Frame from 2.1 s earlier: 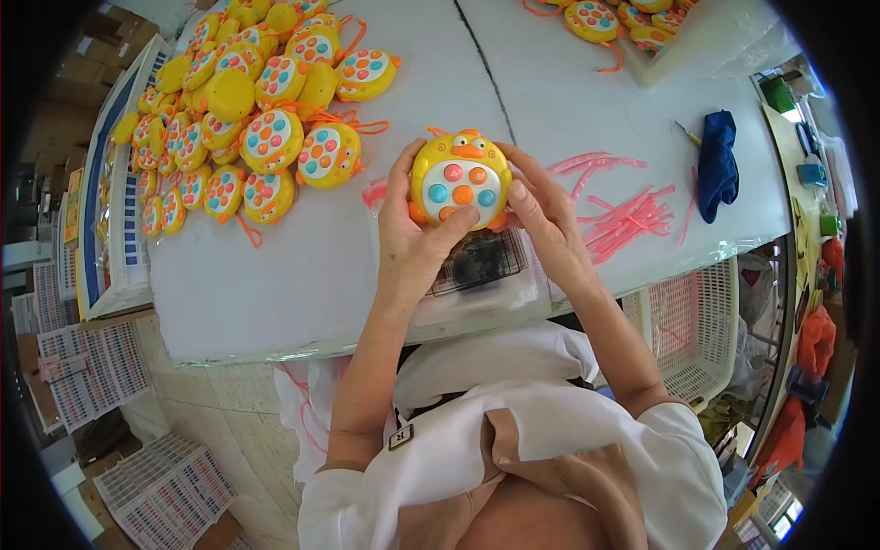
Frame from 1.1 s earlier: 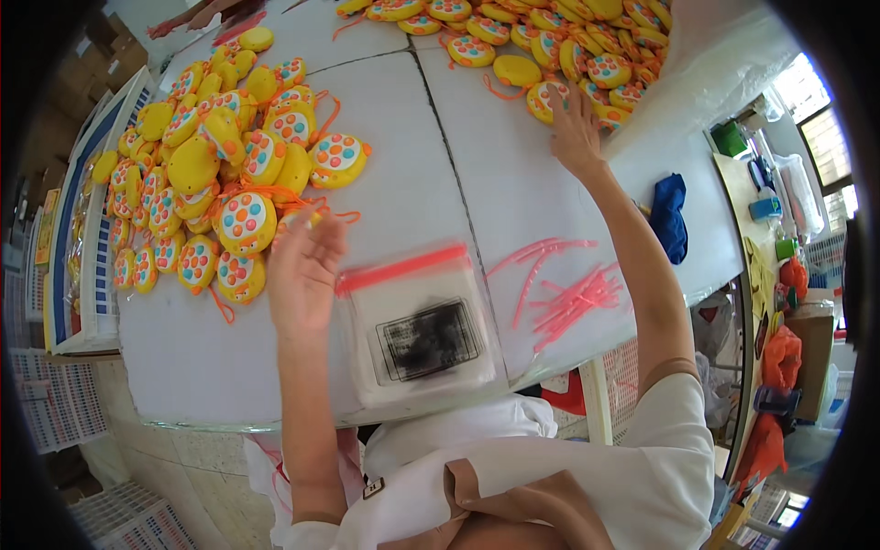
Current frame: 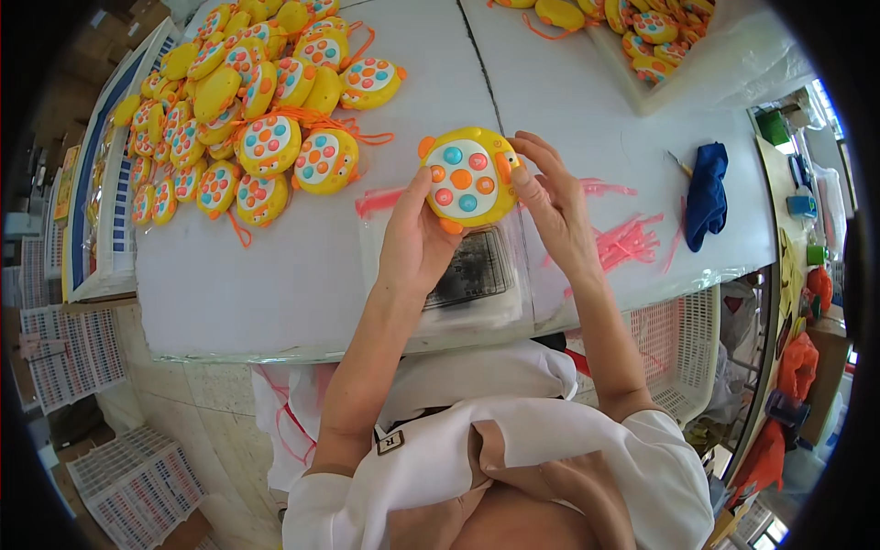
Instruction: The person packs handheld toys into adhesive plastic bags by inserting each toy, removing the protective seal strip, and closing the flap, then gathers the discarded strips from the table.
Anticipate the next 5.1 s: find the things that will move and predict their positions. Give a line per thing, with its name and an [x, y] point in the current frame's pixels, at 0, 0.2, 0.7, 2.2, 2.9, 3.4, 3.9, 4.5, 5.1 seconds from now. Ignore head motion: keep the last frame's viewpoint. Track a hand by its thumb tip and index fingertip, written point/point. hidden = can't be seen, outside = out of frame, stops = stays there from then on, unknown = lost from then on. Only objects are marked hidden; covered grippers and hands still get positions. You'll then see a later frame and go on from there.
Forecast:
yellow duck button toy: [467, 179] [462, 212] [455, 207] [491, 143] [511, 211] [484, 204] [479, 220] [434, 218] [465, 198]
left hand: [420, 161]/[457, 149] [437, 179]/[446, 167] [465, 203]/[448, 172] [503, 190]/[472, 145] [467, 175]/[478, 173] [467, 178]/[456, 165] [480, 193]/[471, 181] [438, 183]/[448, 179] [442, 263]/[441, 239]
right hand: [513, 168]/[512, 146] [498, 195]/[498, 169] [481, 195]/[490, 168] [526, 182]/[507, 137] [519, 185]/[510, 159] [507, 203]/[512, 155] [486, 205]/[494, 173] [481, 259]/[468, 185] [507, 175]/[492, 160]

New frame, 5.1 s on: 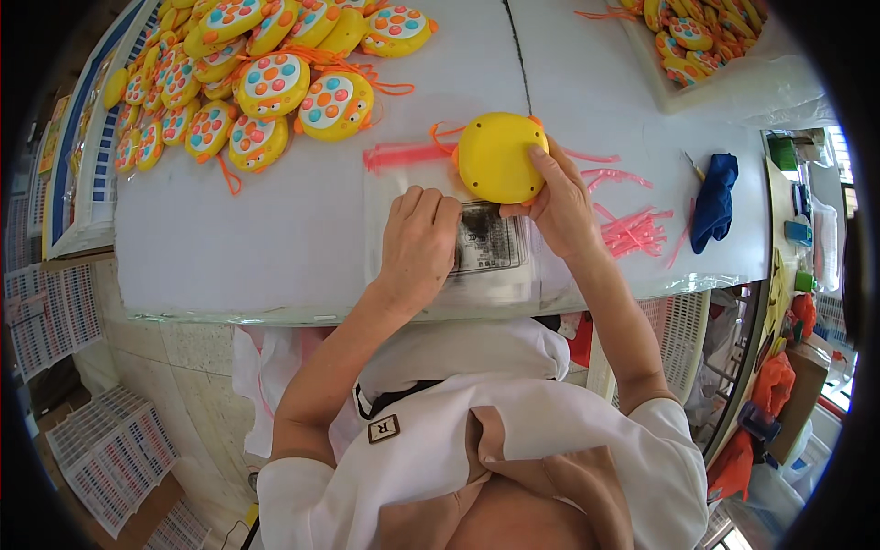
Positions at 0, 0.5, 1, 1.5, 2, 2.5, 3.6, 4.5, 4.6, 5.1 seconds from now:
yellow duck button toy: [502, 158] [506, 183] [527, 221] [498, 213] [492, 232] [475, 298] [465, 306] [483, 303] [482, 304] [493, 284]
clear printed plastic bag: [457, 227] [457, 260] [461, 267] [466, 278] [464, 275] [467, 281] [463, 282] [477, 283] [472, 283] [482, 269]
pink seal strip: hidden hidden hidden hidden [446, 197] [458, 210] [476, 217] [480, 211] [483, 212] [617, 177]
left hand: [449, 227]/[451, 202] [450, 225]/[458, 205] [462, 227]/[467, 210] [443, 246]/[438, 234] [427, 196]/[431, 204] [436, 206]/[447, 205] [420, 219]/[430, 215] [448, 216]/[462, 208] [448, 216]/[460, 212] [430, 212]/[435, 215]
right hand: [535, 144]/[515, 126] [534, 179]/[515, 159] [550, 231]/[537, 181] [518, 219]/[523, 169] [521, 221]/[517, 173] [483, 223]/[485, 216] [556, 174]/[560, 167] [470, 210]/[477, 200] [486, 211]/[491, 205] [641, 190]/[642, 188]

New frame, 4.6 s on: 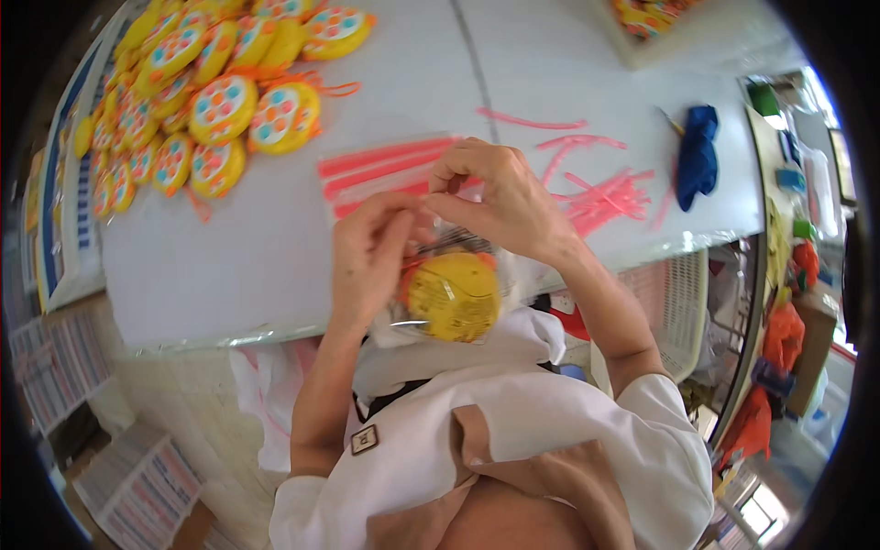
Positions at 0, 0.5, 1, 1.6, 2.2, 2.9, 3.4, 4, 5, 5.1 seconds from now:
yellow duck button toy: [452, 296] [464, 272] [469, 268] [462, 265] [199, 242] hidden hidden hidden hidden hidden
yellow duck button toy: [335, 32] [335, 32] [335, 32] [335, 32] [335, 32] [388, 62] [471, 154] [413, 203] [447, 291] [450, 291]
clear printed plastic bag: [440, 275] [451, 259] [453, 257] [446, 264] [190, 245] hidden hidden hidden hidden hidden
clear printed plastic bag: hidden hidden hidden hidden [425, 247] [428, 242] [430, 264] [429, 271] [435, 281] [437, 280]
pink seal strip: [440, 201] [585, 141] [578, 140] [578, 140] hidden hidden hidden hidden hidden hidden
pink seal strip: hidden hidden hidden hidden [390, 183] [407, 183] [386, 206] [377, 213] [407, 214] [409, 209]
left hand: [405, 211]/[418, 205] [387, 210]/[393, 212] [390, 218]/[398, 214] [377, 222]/[385, 227] [129, 276]/[126, 286] [448, 242]/[442, 201] [438, 238]/[428, 200] [433, 258]/[433, 236] [389, 227]/[408, 218] [395, 229]/[412, 219]
right hand: [440, 200]/[445, 192] [612, 151]/[613, 149] [514, 187]/[515, 175] [505, 205]/[499, 190] [434, 132]/[416, 134] [397, 54]/[392, 38] [498, 150]/[494, 84] [442, 209]/[437, 167] [420, 230]/[420, 219] [411, 231]/[411, 218]

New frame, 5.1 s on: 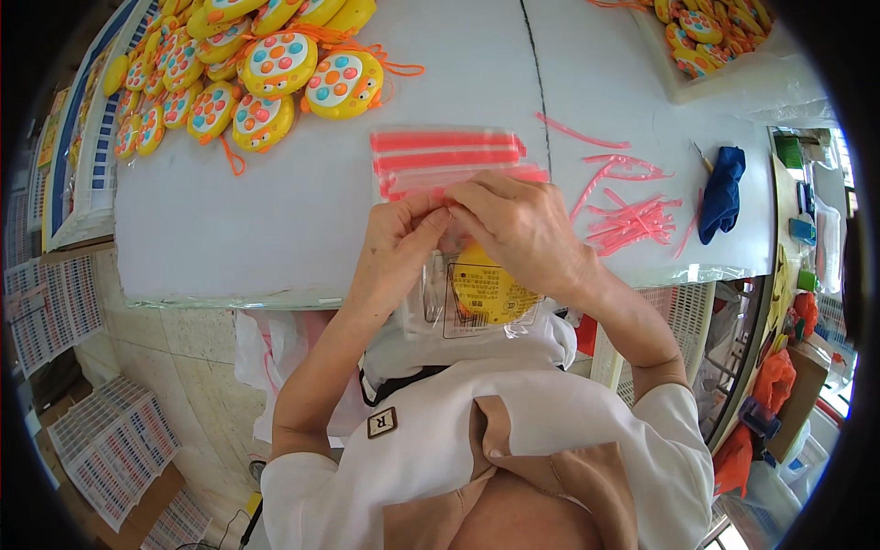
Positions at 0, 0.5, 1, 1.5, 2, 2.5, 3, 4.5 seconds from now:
yellow duck button toy: [344, 84] [344, 84] [344, 84] [344, 84] [344, 84] [344, 84] [359, 68] [547, 204]
yellow duck button toy: [495, 280] [492, 280] [495, 276] [497, 275] [497, 269] [240, 193] hidden hidden
clear printed plastic bag: [481, 268] [486, 267] [481, 269] [483, 275] [478, 275] [228, 197] hidden hidden
clear printed plastic bag: hidden hidden hidden hidden hidden [478, 260] [484, 249] [475, 282]
pink seal strip: [467, 194] [489, 187] [637, 178] [637, 178] [637, 178] hidden hidden hidden
pink seal strip: hidden hidden hidden hidden hidden [462, 193] [467, 188] [447, 221]
left hand: [448, 211]/[464, 205] [438, 215]/[451, 211] [433, 215]/[442, 217] [439, 218]/[445, 216] [408, 222]/[419, 235] [159, 229]/[152, 235] [490, 223]/[493, 185] [478, 261]/[485, 243]
right hand: [466, 216]/[469, 203] [526, 183]/[532, 177] [694, 186]/[697, 154] [528, 229]/[537, 212] [547, 223]/[543, 225] [488, 155]/[471, 156] [364, 98]/[356, 66] [568, 212]/[563, 178]

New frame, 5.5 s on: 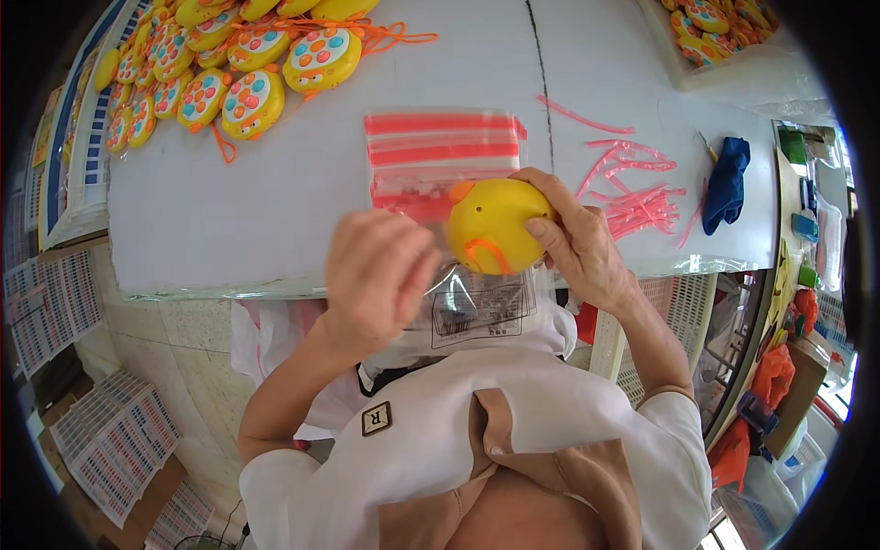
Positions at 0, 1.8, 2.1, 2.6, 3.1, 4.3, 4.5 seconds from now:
yellow duck button toy: [500, 225] [493, 269] [497, 268] [492, 264] [303, 184] hidden hidden
yellow duck button toy: [322, 58] [322, 58] [322, 58] [322, 58] [322, 58] [524, 133] [525, 223]
clear printed plastic bag: [474, 282] [474, 261] [475, 265] [473, 270] [289, 191] hidden hidden
pink seal strip: [433, 206] [640, 151] [633, 147] [633, 147] hidden hidden hidden
left hand: [430, 252]/[421, 231] [425, 217]/[434, 218] [422, 213]/[436, 213] [409, 215]/[421, 223] [214, 213]/[202, 228] [477, 231]/[476, 200] [465, 229]/[469, 172]
right hand: [524, 223]/[520, 179] [679, 154]/[677, 141] [567, 205]/[564, 187] [544, 218]/[539, 217] [523, 177]/[506, 178] [542, 142]/[541, 105] [549, 227]/[546, 184]

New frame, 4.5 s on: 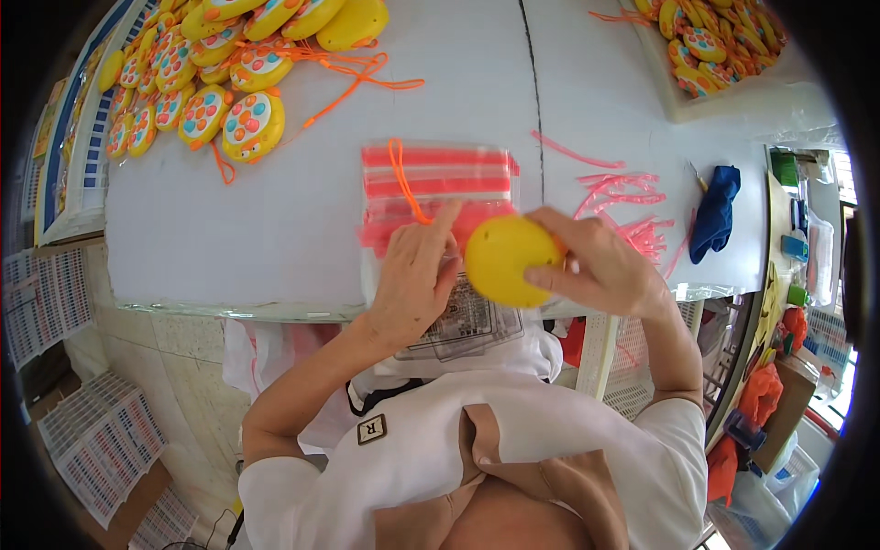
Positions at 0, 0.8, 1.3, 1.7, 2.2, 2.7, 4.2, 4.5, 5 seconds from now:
yellow duck button toy: [513, 260] [481, 238] [476, 247] [468, 313] [470, 307] [471, 296] [475, 290] [472, 293] hidden
pink seal strip: [433, 228] [414, 240] [418, 238] [454, 228] [439, 231] [537, 193] [618, 186] [618, 186] hidden
left hand: [455, 262]/[461, 208] [390, 248]/[381, 240] [403, 238]/[417, 235] [416, 220]/[428, 222] [430, 238]/[445, 233] [405, 236]/[418, 237] [402, 245]/[413, 242] [383, 261]/[394, 270] unknown
right hand: [536, 264]/[534, 221] [504, 252]/[504, 206] [506, 246]/[497, 202] [469, 284]/[458, 265] [434, 244]/[433, 225] [569, 178]/[570, 171] [528, 238]/[520, 234] [529, 243]/[514, 248] [425, 159]/[406, 144]

